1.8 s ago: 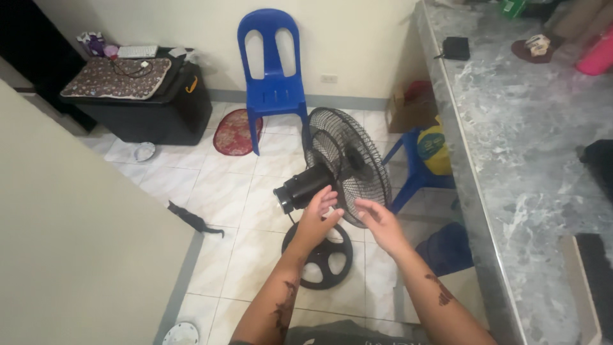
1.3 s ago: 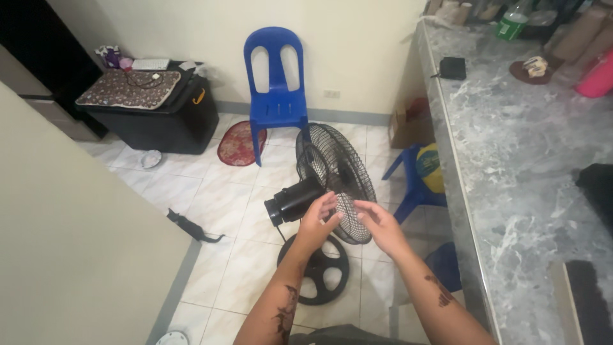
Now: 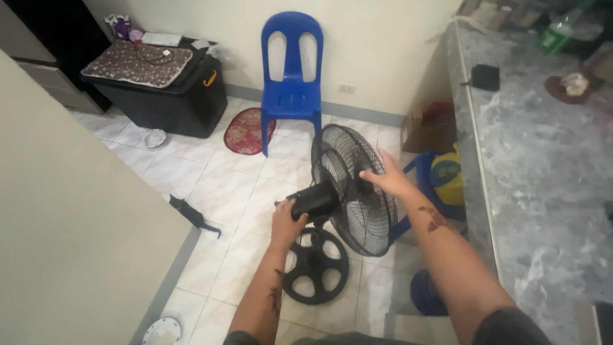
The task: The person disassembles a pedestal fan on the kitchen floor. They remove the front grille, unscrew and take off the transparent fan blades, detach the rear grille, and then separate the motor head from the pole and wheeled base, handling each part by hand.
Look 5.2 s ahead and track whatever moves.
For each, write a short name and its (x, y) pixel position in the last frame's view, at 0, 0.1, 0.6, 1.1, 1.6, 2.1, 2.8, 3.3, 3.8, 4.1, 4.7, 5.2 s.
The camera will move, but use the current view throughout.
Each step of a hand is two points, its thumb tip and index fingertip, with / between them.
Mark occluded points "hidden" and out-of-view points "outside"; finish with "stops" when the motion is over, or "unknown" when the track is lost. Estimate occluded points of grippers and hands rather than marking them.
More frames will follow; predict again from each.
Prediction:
black pedestal fan: (323, 197) (323, 197) (327, 197) (331, 202) (323, 204) (320, 205) (351, 200) (356, 199) (350, 203) (351, 201) (359, 199) (353, 200)
black wire front grille: (372, 188) (369, 186) (368, 191) (372, 212) (374, 206) (371, 215) (361, 244) (357, 244) (361, 245) (357, 246) (361, 249) (356, 252)
left hand: (305, 216)/(292, 201) (305, 215)/(290, 199) (300, 209)/(280, 193) (301, 203)/(288, 185) (376, 267)/(337, 230) (351, 266)/(322, 242) (301, 219)/(302, 207) (303, 207)/(306, 201) (398, 235)/(397, 196) (390, 240)/(391, 201) (393, 243)/(394, 205) (394, 244)/(397, 207)
right hand: (363, 175)/(378, 150) (361, 176)/(379, 153) (373, 193)/(392, 175) (362, 213)/(391, 200) (391, 170)/(392, 173) (373, 156)/(368, 154) (414, 211)/(419, 212) (424, 237)/(422, 221) (442, 234)/(438, 229) (436, 238)/(434, 235) (439, 241)/(437, 241) (439, 236)/(435, 236)

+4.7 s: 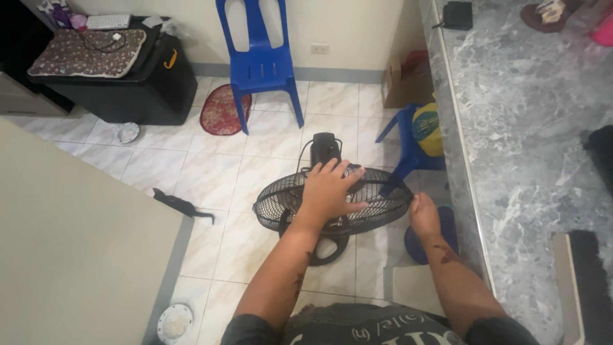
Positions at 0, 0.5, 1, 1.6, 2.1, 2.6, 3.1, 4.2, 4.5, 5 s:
black wire front grille: (337, 218) (335, 221) (334, 217) (322, 216) (325, 215) (334, 214) (342, 221) (341, 218) (341, 215) (358, 223)
left hand: (365, 208)/(362, 170) (366, 208)/(364, 171) (250, 208)/(254, 205) (262, 217)/(258, 215) (262, 195)/(262, 206) (264, 201)/(263, 213) (348, 206)/(341, 167) (347, 191)/(336, 158) (347, 187)/(334, 152) (270, 237)/(271, 232)
right hand: (416, 197)/(415, 197) (416, 191)/(413, 192) (389, 180)/(391, 170) (324, 192)/(326, 171) (328, 200)/(329, 169) (344, 200)/(345, 172) (399, 222)/(389, 216) (372, 210)/(364, 209) (373, 213)/(365, 213) (425, 206)/(410, 202)

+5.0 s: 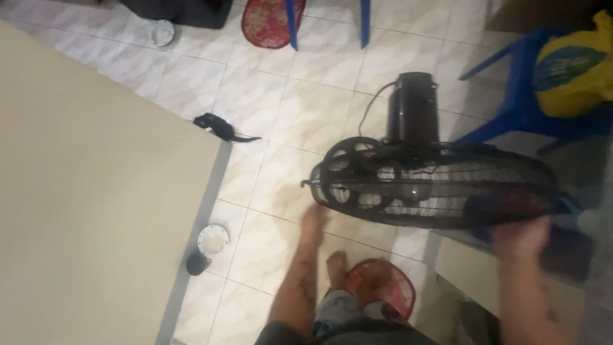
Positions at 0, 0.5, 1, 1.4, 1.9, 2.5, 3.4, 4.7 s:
black wire front grille: (431, 203) (446, 211) (450, 217) (437, 214) (410, 210) (403, 220) (399, 247) outside
left hand: (317, 201)/(319, 194) (348, 181)/(348, 171) (350, 183)/(351, 170) (340, 194)/(343, 180) (302, 188)/(304, 175) (283, 202)/(291, 191) (275, 235)/(293, 217) outside/(612, 337)
right hand: (545, 206)/(523, 196) (555, 171)/(536, 161) (544, 166)/(529, 156) (554, 173)/(540, 163) (546, 206)/(539, 200) (559, 215)/(549, 209) (573, 247)/(558, 244) outside

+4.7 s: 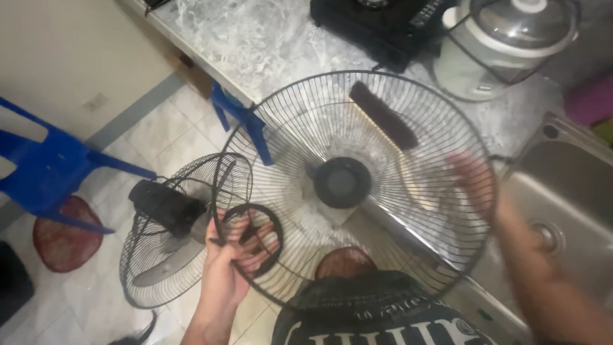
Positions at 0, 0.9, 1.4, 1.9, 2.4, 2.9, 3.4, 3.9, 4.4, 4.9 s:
black wire front grille: (343, 182) (374, 175) (399, 171) (408, 172) (409, 171) (393, 176) stops
wooden brush with dark bristles: (391, 136) outside (322, 66) (304, 91) (307, 94) (320, 93) stops
black blade cap: hidden hidden hidden (221, 237) (221, 237) (221, 237) (229, 238) (236, 230) hidden hidden
left hand: (242, 249)/(227, 208) (301, 216)/(283, 187) (329, 195)/(312, 173) (334, 193)/(318, 168) (325, 191)/(318, 172) (219, 261)/(220, 253) (178, 270)/(177, 263) (173, 260)/(173, 257) (183, 254)/(179, 253) (186, 247)/(183, 246)
right hand: (459, 163)/(446, 155) (563, 243)/(568, 233) (384, 104)/(375, 85) (346, 70)/(340, 66) (344, 71)/(339, 65) (259, 210)/(254, 209) (235, 227)/(231, 235) (243, 219)/(245, 225) (243, 220)/(244, 221) (238, 219)/(239, 218)

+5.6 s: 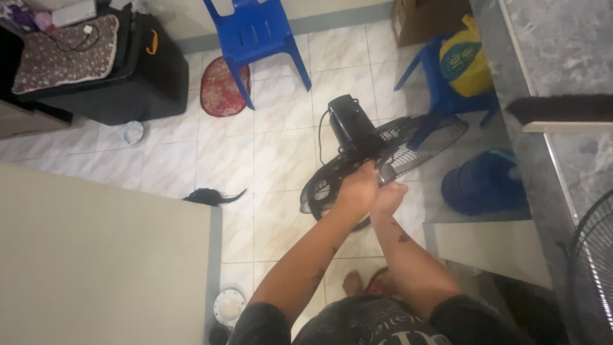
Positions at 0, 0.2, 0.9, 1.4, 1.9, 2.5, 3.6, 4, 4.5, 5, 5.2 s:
black pedestal fan: (361, 141) (361, 140) (358, 134) (363, 138) (361, 135) (362, 133) (357, 133) (357, 139) (355, 128) stops
translucent fan blades: (384, 172) (388, 168) (381, 162) (386, 163) (389, 159) (386, 158) (384, 158) (386, 161) (382, 146) (386, 151) (386, 157)
black blade cap: hidden hidden (390, 174) hidden hidden (395, 167) (393, 164) (391, 173) (393, 168) (395, 161) (395, 162)
left hand: (378, 172)/(372, 164) (386, 170)/(378, 160) (340, 191)/(339, 189) (355, 187)/(353, 185) (385, 160)/(387, 162) (365, 188)/(364, 182) (357, 207)/(348, 184) (381, 179)/(371, 157) (379, 159)/(372, 143) (382, 156)/(375, 146) (384, 159)/(377, 151)
right hand: (378, 175)/(386, 182) (382, 170)/(382, 181) (395, 169)/(396, 170) (405, 164)/(401, 164) (402, 164)/(396, 165) (408, 160)/(400, 162) (399, 157)/(390, 162) (399, 166)/(388, 170) (393, 159)/(395, 157) (386, 160)/(397, 156) (386, 161)/(398, 156)

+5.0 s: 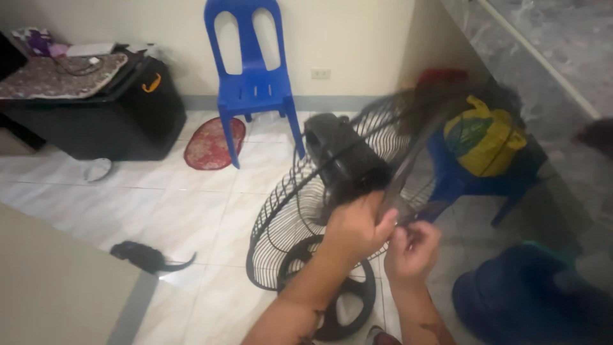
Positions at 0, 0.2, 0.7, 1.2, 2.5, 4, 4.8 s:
black pedestal fan: (359, 174) (359, 174) (355, 167) (357, 160) (352, 149) (359, 193) (356, 193)
translucent fan blades: (399, 206) (400, 214) (397, 205) (389, 210) (384, 188) (413, 217) (412, 218)
black blade cap: (410, 231) (411, 228) (401, 226) (394, 228) (400, 206) hidden hidden
left hand: (393, 213)/(383, 197) (396, 216)/(386, 206) (394, 203)/(394, 204) (381, 210)/(387, 194) (367, 200)/(364, 183) (413, 223)/(398, 214) (430, 231)/(418, 221)
right hand: (396, 230)/(412, 226) (397, 228)/(415, 225) (392, 226)/(407, 230) (378, 234)/(403, 217) (390, 204)/(410, 194) (424, 238)/(416, 237) (424, 248)/(418, 250)

